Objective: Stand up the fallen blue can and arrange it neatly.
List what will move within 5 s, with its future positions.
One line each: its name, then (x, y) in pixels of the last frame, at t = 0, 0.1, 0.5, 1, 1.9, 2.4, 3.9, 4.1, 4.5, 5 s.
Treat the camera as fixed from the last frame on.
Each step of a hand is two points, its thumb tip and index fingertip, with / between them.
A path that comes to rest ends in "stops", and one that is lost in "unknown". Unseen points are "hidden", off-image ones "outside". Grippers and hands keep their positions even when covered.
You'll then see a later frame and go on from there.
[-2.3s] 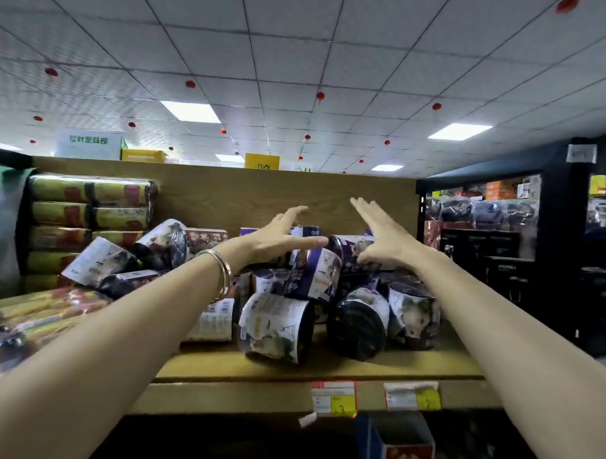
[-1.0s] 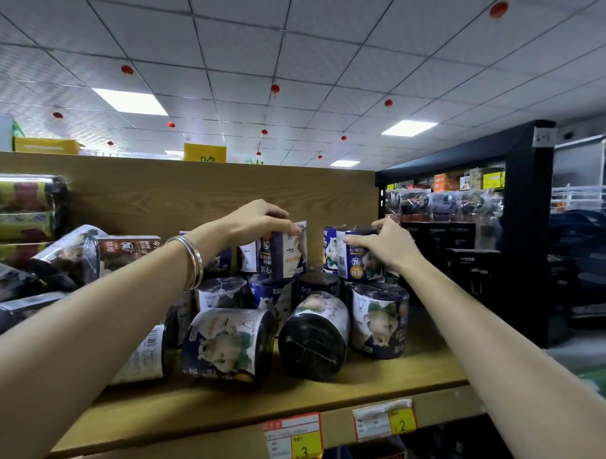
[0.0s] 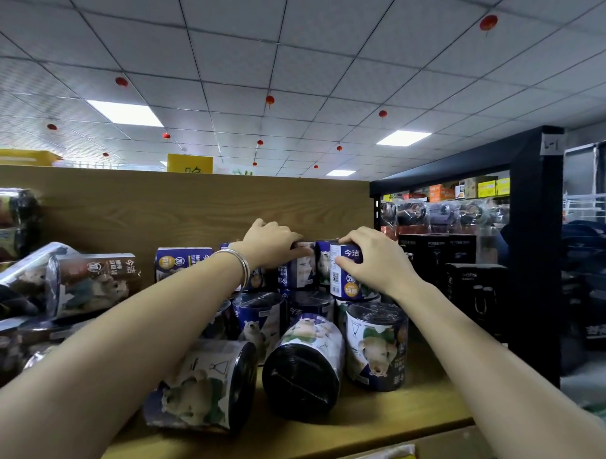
blue can with bear label: (256, 274) (256, 274) (256, 274) (244, 266) (247, 271) (247, 271) (247, 271) hidden hidden hidden
blue can with bear label: (304, 366) (304, 366) (304, 366) (304, 366) (304, 366) (309, 368) (306, 273) (306, 273) (309, 273) (311, 274)
blue can with bear label: (201, 385) (201, 385) (201, 385) (201, 385) (201, 385) (204, 379) (220, 344) (240, 289) (251, 268) (257, 274)
left hand: (312, 249)/(298, 242) (314, 250)/(295, 243) (289, 241)/(276, 213) (262, 261)/(263, 240) (258, 261)/(256, 217) (235, 382)/(256, 347) (249, 335)/(252, 312) (251, 271)/(252, 255) (264, 241)/(250, 244) (271, 252)/(243, 254)
right hand: (336, 254)/(341, 242) (336, 254)/(340, 242) (331, 255)/(334, 237) (330, 260)/(325, 244) (320, 282)/(307, 249) (332, 349)/(279, 315) (289, 272)/(319, 243) (291, 271)/(307, 233) (291, 273)/(307, 237) (291, 271)/(297, 235)

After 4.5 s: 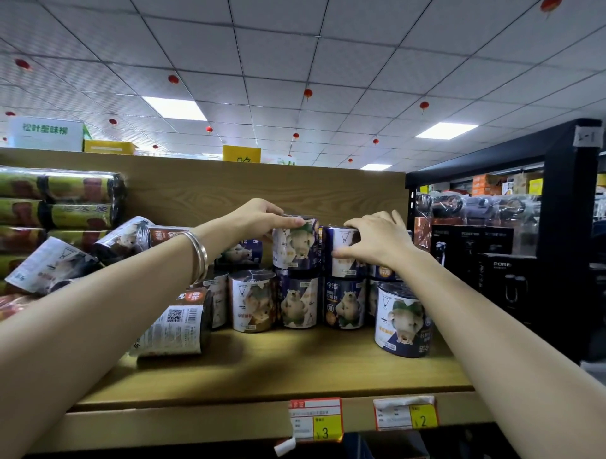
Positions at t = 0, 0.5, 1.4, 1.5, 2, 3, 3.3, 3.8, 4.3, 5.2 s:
blue can with bear label: (239, 249) (239, 249) (239, 241) (239, 228) (254, 231) (389, 250) (408, 259) stops
left hand: (309, 221)/(293, 225) (314, 231)/(287, 234) (250, 251)/(242, 217) (247, 242)/(237, 207) (265, 245)/(258, 213) (323, 246)/(318, 207) (322, 244)/(328, 228) (322, 246)/(327, 224) (321, 244)/(327, 218) (212, 245)/(207, 215)
right hand: (329, 251)/(344, 221) (329, 250)/(335, 219) (308, 243)/(310, 219) (307, 242)/(310, 221) (281, 214)/(295, 186) (375, 227)/(379, 215) (394, 237)/(397, 228) (390, 243)/(396, 234) (389, 236)/(388, 221) (273, 236)/(282, 215)

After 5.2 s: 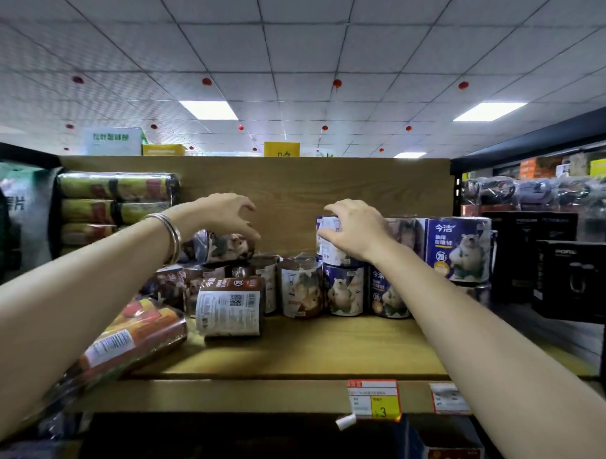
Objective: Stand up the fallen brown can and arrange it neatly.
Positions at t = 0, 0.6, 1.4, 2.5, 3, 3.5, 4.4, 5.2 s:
brown can with bear label: (225, 245) (256, 223) (300, 235) (301, 235) hidden hidden hidden hidden
brown can with bear label: (230, 307) (230, 307) (230, 307) (266, 251) (299, 225) (300, 241) stops
brown can with bear label: (187, 250) (187, 250) (187, 250) (187, 250) (187, 250) (187, 250) (192, 234) (256, 222)
left hand: (261, 236)/(254, 209) (276, 227)/(263, 185) (307, 235)/(280, 200) (277, 262)/(270, 219) (277, 253)/(269, 183) (252, 279)/(262, 261) (210, 238)/(199, 209) (263, 219)/(245, 201)
right hand: (319, 227)/(325, 206) (326, 221)/(327, 215) (324, 219)/(327, 213) (300, 201)/(309, 196) (285, 204)/(293, 212) (290, 218)/(285, 219) (269, 215)/(283, 221) (273, 214)/(287, 221)

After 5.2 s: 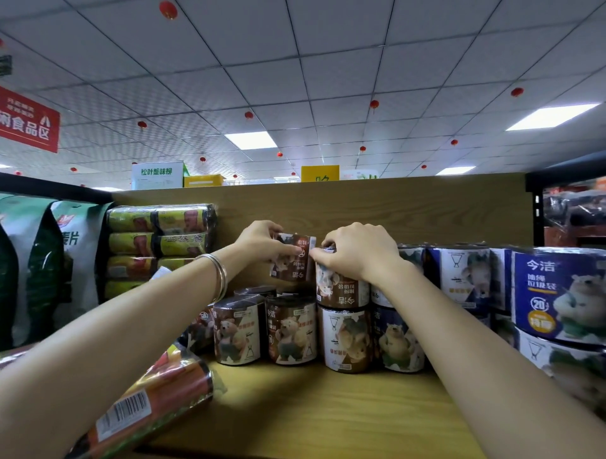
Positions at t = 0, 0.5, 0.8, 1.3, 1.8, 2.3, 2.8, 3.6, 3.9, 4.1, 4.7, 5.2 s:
brown can with bear label: (292, 257) (293, 271) (290, 272) (290, 272) (290, 272) (290, 272) (290, 272) hidden hidden hidden hidden hidden
brown can with bear label: (197, 333) (197, 333) (197, 333) (184, 329) (182, 327) (182, 297) (256, 262) (284, 277) stops
brown can with bear label: (165, 279) (165, 279) (165, 279) (165, 279) (165, 279) (165, 279) (165, 279) (165, 279) (165, 279) (165, 279) (166, 314) (166, 317)
left hand: (301, 250)/(281, 230) (307, 267)/(287, 243) (272, 267)/(265, 228) (202, 328)/(219, 292) (201, 345)/(227, 294) (197, 315)/(211, 259) (261, 286)/(255, 225) (239, 332)/(263, 293) (237, 335)/(264, 291) (216, 310)/(233, 261) (199, 303)/(179, 286) (195, 318)/(184, 296)
right hand: (312, 246)/(327, 252) (311, 247)/(325, 250) (308, 247)/(320, 243) (291, 255)/(303, 254) (291, 256)/(306, 257) (293, 256)/(304, 256) (254, 245)/(262, 214) (279, 260)/(281, 249) (272, 254)/(278, 236) (265, 250)/(273, 239) (268, 250)/(277, 250) (268, 249)/(278, 249)

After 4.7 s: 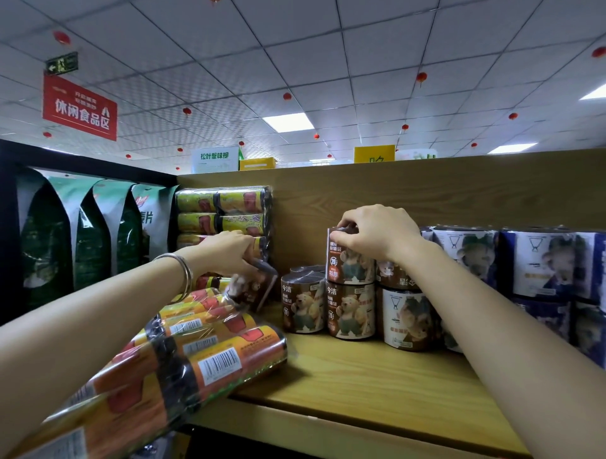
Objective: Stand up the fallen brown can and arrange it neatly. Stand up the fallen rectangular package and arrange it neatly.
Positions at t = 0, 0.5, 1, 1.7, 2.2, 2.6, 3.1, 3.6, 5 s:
brown can with bear label: (249, 284) (245, 287) (251, 273) (308, 248) stops
rectangular shrink-wrapped pack of orange rolls: (163, 367) (163, 367) (163, 367) (163, 367) (163, 367) (163, 367) (163, 367) (152, 382) (150, 277)
left hand: (262, 278)/(244, 262) (258, 291)/(246, 272) (277, 262)/(262, 242) (323, 242)/(317, 230) (309, 253)/(316, 223) (311, 254)/(310, 212) (288, 270)/(292, 221) (223, 365)/(219, 329) (125, 259)/(109, 215)
right hand: (331, 230)/(337, 230) (330, 229)/(337, 229) (331, 230)/(339, 230) (330, 232)/(338, 228) (330, 232)/(337, 227) (331, 233)/(338, 224) (314, 262)/(319, 229) (226, 372)/(234, 315) (174, 252)/(197, 224)

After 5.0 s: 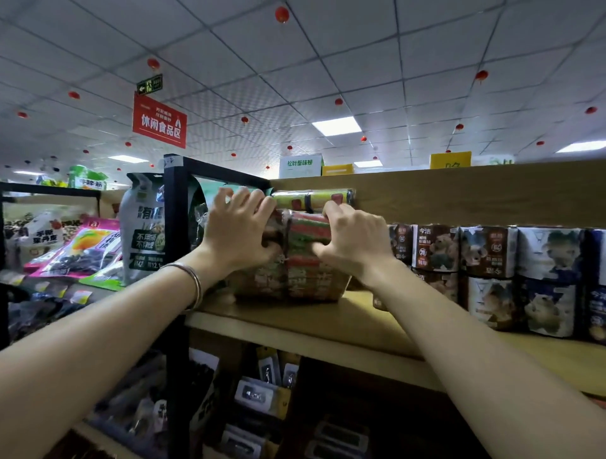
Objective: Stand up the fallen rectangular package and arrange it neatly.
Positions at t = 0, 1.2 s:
rectangular shrink-wrapped pack of orange rolls: (287, 256) (305, 250)
left hand: (276, 241)/(262, 209) (298, 206)/(286, 196)
right hand: (315, 237)/(327, 217) (318, 199)/(333, 196)

